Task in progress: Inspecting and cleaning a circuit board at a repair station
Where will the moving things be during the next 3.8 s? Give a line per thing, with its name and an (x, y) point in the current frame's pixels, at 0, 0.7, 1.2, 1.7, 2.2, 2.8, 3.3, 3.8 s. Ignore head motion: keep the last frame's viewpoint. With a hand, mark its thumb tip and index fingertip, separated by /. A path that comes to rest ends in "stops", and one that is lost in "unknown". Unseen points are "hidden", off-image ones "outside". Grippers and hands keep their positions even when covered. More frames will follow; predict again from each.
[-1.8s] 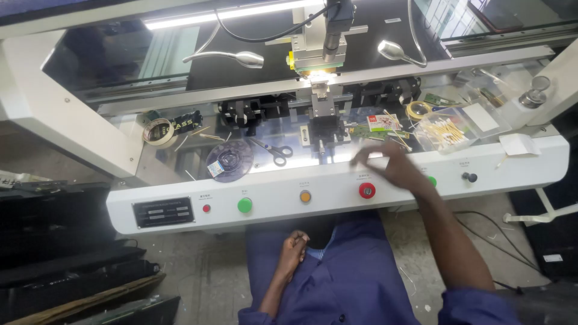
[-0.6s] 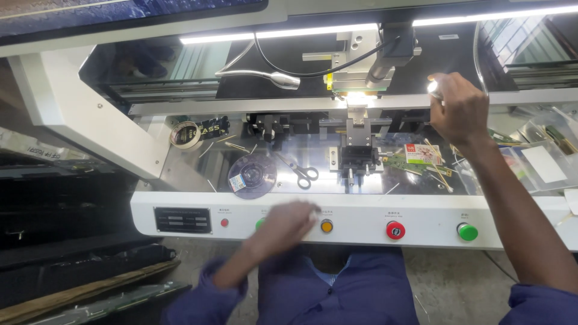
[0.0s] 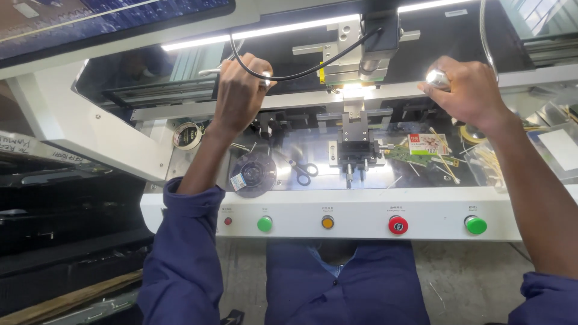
silver gooseneck lamp: (257, 77) (264, 75) (264, 69) (264, 60) (266, 60) (268, 54) stops
silver gooseneck lamp: (441, 79) (466, 80) (484, 51) (487, 40) (494, 38) (474, 37) (485, 40) (492, 37)
left hand: (274, 76)/(267, 75) (265, 67)/(269, 76) (260, 69)/(258, 84) (256, 64)/(256, 71) (254, 61)/(259, 67) (257, 58)/(261, 70) (256, 57)/(263, 70) (273, 79)/(286, 56)
right hand: (421, 86)/(434, 78) (448, 90)/(472, 74) (465, 55)/(495, 46) (482, 47)/(492, 43) (479, 35)/(504, 39) (483, 38)/(487, 42) (478, 37)/(492, 36) (475, 75)/(461, 58)

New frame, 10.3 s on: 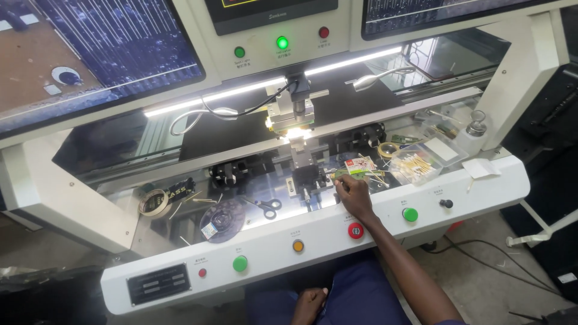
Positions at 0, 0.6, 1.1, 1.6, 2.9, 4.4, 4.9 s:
left hand: (327, 288)/(320, 306) (326, 286)/(317, 303) (324, 287)/(315, 305) (325, 289)/(320, 305) (327, 287)/(323, 303) (323, 278)/(316, 292) (322, 278)/(315, 292)
right hand: (336, 182)/(336, 188) (336, 181)/(336, 187) (333, 184)/(332, 189) (333, 186)/(330, 189) (382, 176)/(382, 173) (405, 137)/(404, 135) (414, 139)/(409, 141)

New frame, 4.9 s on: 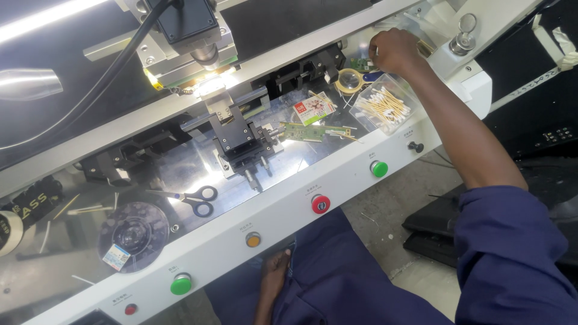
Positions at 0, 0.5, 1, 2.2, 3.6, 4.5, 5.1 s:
wide green circuit board with square labels: (363, 64) (365, 59) (381, 37) (350, 184) (367, 53) (371, 70) (371, 70)
right hand: (378, 57)/(371, 59) (379, 48)/(373, 54) (378, 34)/(382, 33) (362, 183)/(354, 171) (374, 44)/(373, 43) (335, 102)/(339, 109) (317, 132)/(327, 131)

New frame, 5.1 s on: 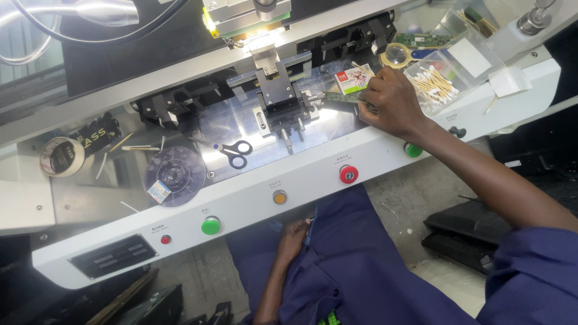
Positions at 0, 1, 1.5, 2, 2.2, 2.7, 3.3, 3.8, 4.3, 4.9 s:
long narrow green circuit board with gold ends: (354, 102) (322, 216) (321, 236) (321, 241) (321, 240) (322, 238) (353, 240) (392, 242) (392, 237) (385, 233)
left hand: (308, 220)/(308, 235) (290, 253)/(311, 244) (285, 259)/(304, 265) (287, 265)/(304, 274) (287, 264)/(302, 279) (290, 262)/(303, 280) (313, 257)/(332, 274) (347, 250)/(359, 276) (349, 247)/(360, 273) (347, 247)/(359, 271)
right hand: (357, 101)/(367, 102) (344, 222)/(334, 217) (340, 243)/(337, 242) (344, 242)/(339, 244) (344, 244)/(341, 246) (349, 247)/(342, 244) (379, 267)/(388, 257) (448, 254)/(448, 238) (446, 248)/(447, 235) (436, 236)/(441, 227)

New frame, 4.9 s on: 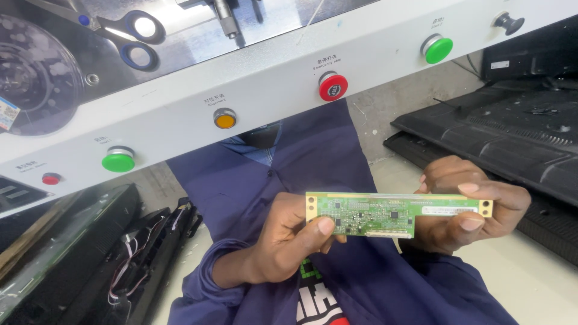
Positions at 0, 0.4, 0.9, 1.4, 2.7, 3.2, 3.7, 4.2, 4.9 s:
long narrow green circuit board with gold ends: (397, 213) (395, 212) (395, 212) (391, 209) (388, 209) (383, 209) (382, 210) (380, 209) (373, 201)
left hand: (329, 219)/(340, 242) (328, 219)/(337, 241) (328, 219)/(338, 241) (327, 210)/(336, 230) (322, 217)/(327, 238) (318, 220)/(322, 241) (317, 220)/(319, 244) (315, 221)/(317, 244) (313, 212)/(313, 238)
right hand: (475, 220)/(473, 191) (471, 216)/(468, 188) (469, 218)/(469, 191) (463, 214)/(464, 192) (456, 210)/(460, 193) (451, 209)/(454, 191) (450, 208)/(452, 191) (448, 206)/(449, 189) (437, 192)/(437, 177)

